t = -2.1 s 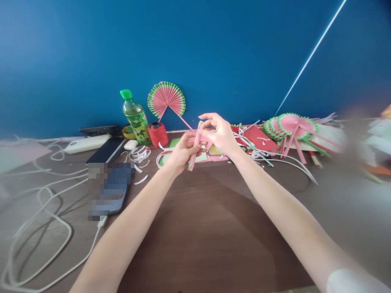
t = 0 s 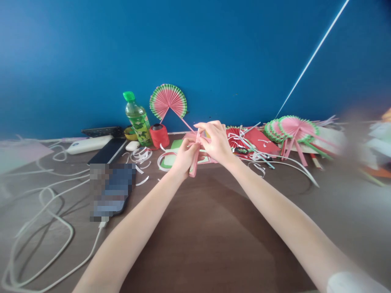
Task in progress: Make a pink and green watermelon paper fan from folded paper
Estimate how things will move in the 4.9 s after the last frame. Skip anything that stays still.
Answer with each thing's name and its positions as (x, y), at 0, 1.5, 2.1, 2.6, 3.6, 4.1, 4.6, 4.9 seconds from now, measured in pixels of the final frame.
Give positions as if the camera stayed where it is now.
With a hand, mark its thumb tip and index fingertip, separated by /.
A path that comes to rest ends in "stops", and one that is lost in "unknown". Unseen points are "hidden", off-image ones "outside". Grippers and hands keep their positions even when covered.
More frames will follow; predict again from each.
folded pink and green paper bundle: (196, 151) (198, 149) (199, 152) (196, 154) (193, 146) (193, 139) stops
left hand: (200, 143)/(197, 143) (204, 144)/(201, 143) (206, 145)/(207, 148) (203, 140)/(206, 146) (198, 141)/(200, 146) (197, 143)/(200, 149) stops
right hand: (200, 137)/(193, 128) (203, 132)/(208, 116) (205, 133)/(209, 122) (200, 136)/(202, 125) (198, 137)/(196, 142) (197, 140)/(194, 145) stops

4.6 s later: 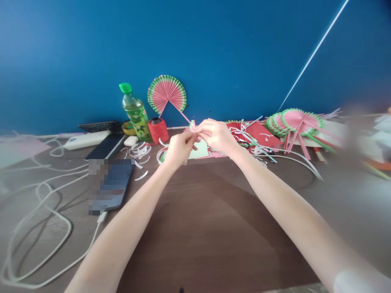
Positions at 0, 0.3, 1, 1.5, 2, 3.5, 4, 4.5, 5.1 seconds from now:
right hand: (197, 133)/(194, 138) (197, 133)/(194, 139) (199, 134)/(195, 139) (199, 134)/(197, 138) (217, 113)/(214, 116) (196, 131)/(197, 132) (195, 131)/(196, 133) stops

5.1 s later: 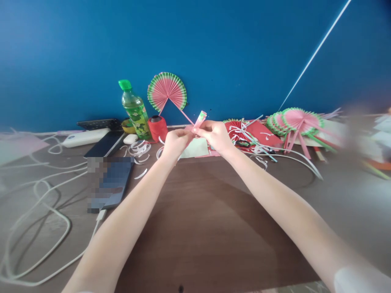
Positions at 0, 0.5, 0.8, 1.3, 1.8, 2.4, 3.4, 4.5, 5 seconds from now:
right hand: (193, 130)/(194, 132) (193, 131)/(193, 134) (192, 131)/(192, 133) (193, 131)/(192, 133) (194, 128)/(194, 131) (194, 129)/(194, 132) (193, 130)/(195, 132) (194, 129)/(195, 131) (196, 123)/(200, 127)

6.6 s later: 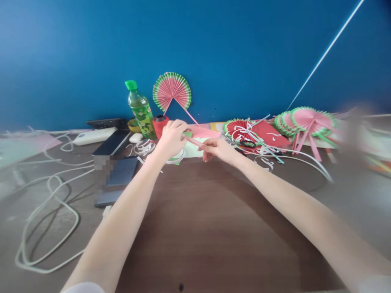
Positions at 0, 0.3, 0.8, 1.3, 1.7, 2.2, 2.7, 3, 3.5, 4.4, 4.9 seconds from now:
folded pink and green paper bundle: (194, 141) (199, 141) (196, 146) (196, 147) (196, 146) (196, 147) (196, 149) (195, 146) (197, 148) (198, 145) (197, 148)
left hand: (184, 137)/(193, 134) (198, 143)/(198, 145) (198, 148)/(198, 150) (198, 148)/(199, 150) (198, 148)/(198, 151) (197, 149)/(197, 152) (195, 150)/(198, 152) (192, 147)/(195, 150) (196, 150)/(195, 152) stops
right hand: (199, 147)/(200, 152) (198, 144)/(200, 151) (199, 151)/(198, 155) (199, 152)/(199, 157) (200, 151)/(199, 157) (201, 153)/(198, 158) (197, 155)/(198, 163) (197, 152)/(197, 160) (200, 153)/(199, 159) stops

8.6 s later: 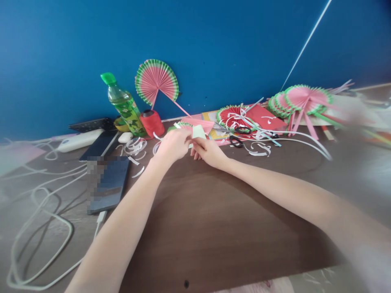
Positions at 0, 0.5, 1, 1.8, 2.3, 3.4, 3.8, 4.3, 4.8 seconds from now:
folded pink and green paper bundle: (189, 138) (190, 138) (190, 138) (190, 139) (190, 139) (187, 135) (188, 134) (188, 130) (185, 134)
left hand: (189, 141)/(190, 144) (189, 142)/(190, 145) (188, 140)/(189, 143) (188, 140)/(189, 144) (188, 143)/(190, 145) (160, 128)/(162, 128) (140, 125)/(141, 127) (191, 138)/(191, 136) (190, 132)/(194, 137)
right hand: (194, 145)/(191, 150) (194, 145)/(193, 151) (194, 144)/(194, 151) (193, 144)/(194, 150) (194, 144)/(192, 149) (196, 146)/(192, 148) (196, 144)/(192, 147) (193, 140)/(190, 142) (188, 141)/(187, 146)

